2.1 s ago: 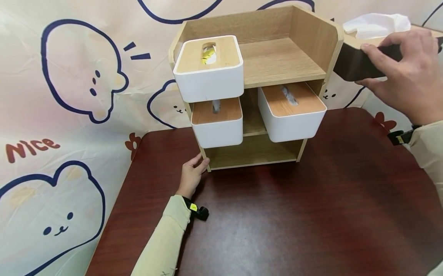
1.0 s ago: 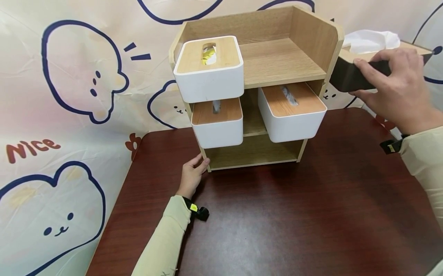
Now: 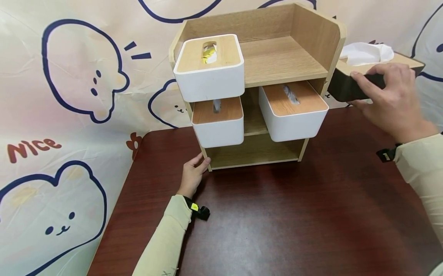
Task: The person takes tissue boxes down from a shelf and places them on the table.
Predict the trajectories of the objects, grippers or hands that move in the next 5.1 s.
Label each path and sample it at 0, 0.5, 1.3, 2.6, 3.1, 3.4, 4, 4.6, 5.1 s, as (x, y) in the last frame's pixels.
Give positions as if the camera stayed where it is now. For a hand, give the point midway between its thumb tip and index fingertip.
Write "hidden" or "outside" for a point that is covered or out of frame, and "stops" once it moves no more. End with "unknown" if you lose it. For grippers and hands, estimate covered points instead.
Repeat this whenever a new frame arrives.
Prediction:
black tissue box with wooden lid: (373, 74) (371, 79) (364, 92) (358, 103) (356, 107) (356, 111) (354, 116) (351, 120) (350, 122)
right hand: (350, 89) (347, 93) (340, 106) (335, 116) (332, 122) (333, 125) (331, 129) (330, 131) (327, 133)

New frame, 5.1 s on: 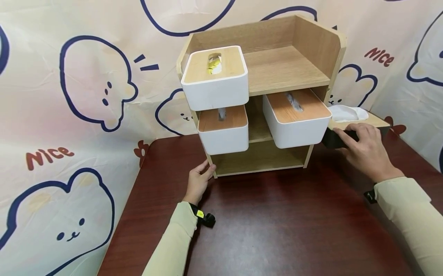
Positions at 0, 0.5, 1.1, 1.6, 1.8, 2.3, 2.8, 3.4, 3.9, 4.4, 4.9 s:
black tissue box with wooden lid: (354, 127) (353, 130) (354, 132) (353, 132) (350, 134) (351, 137) (350, 138) (349, 139) stops
right hand: (331, 138) (332, 142) (333, 143) (332, 144) (331, 144) (330, 147) (329, 149) (329, 149) (328, 151) (330, 152) (331, 155)

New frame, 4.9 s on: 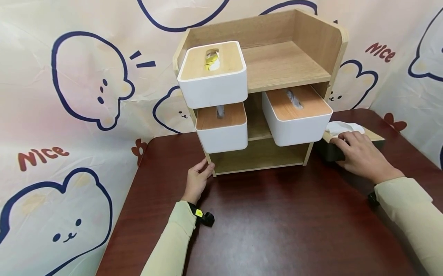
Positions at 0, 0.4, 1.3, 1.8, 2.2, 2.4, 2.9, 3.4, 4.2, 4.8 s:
right hand: (331, 153) (329, 154) (325, 157) (325, 158) (318, 157) (319, 154) (323, 156) (324, 158) (322, 153) (324, 150)

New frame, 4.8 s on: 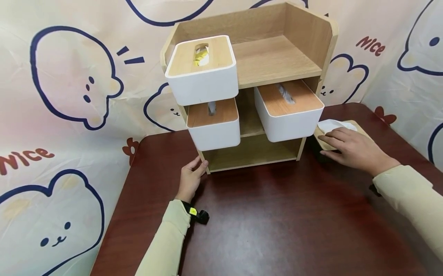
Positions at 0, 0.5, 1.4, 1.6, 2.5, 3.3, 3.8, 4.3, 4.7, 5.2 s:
black tissue box with wooden lid: (342, 139) (340, 139) (333, 142) stops
right hand: (316, 146) (327, 131) (328, 119) (329, 115) (331, 103) (332, 87) (325, 84) (314, 80) (306, 78) (299, 78)

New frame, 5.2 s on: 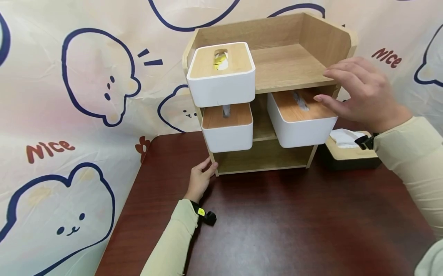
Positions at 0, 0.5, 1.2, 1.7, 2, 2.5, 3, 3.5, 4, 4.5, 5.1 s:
right hand: (317, 85) (311, 82) (297, 85) (291, 82) (285, 83) (277, 86) (279, 84) (267, 85) (261, 85) (254, 85) (250, 88)

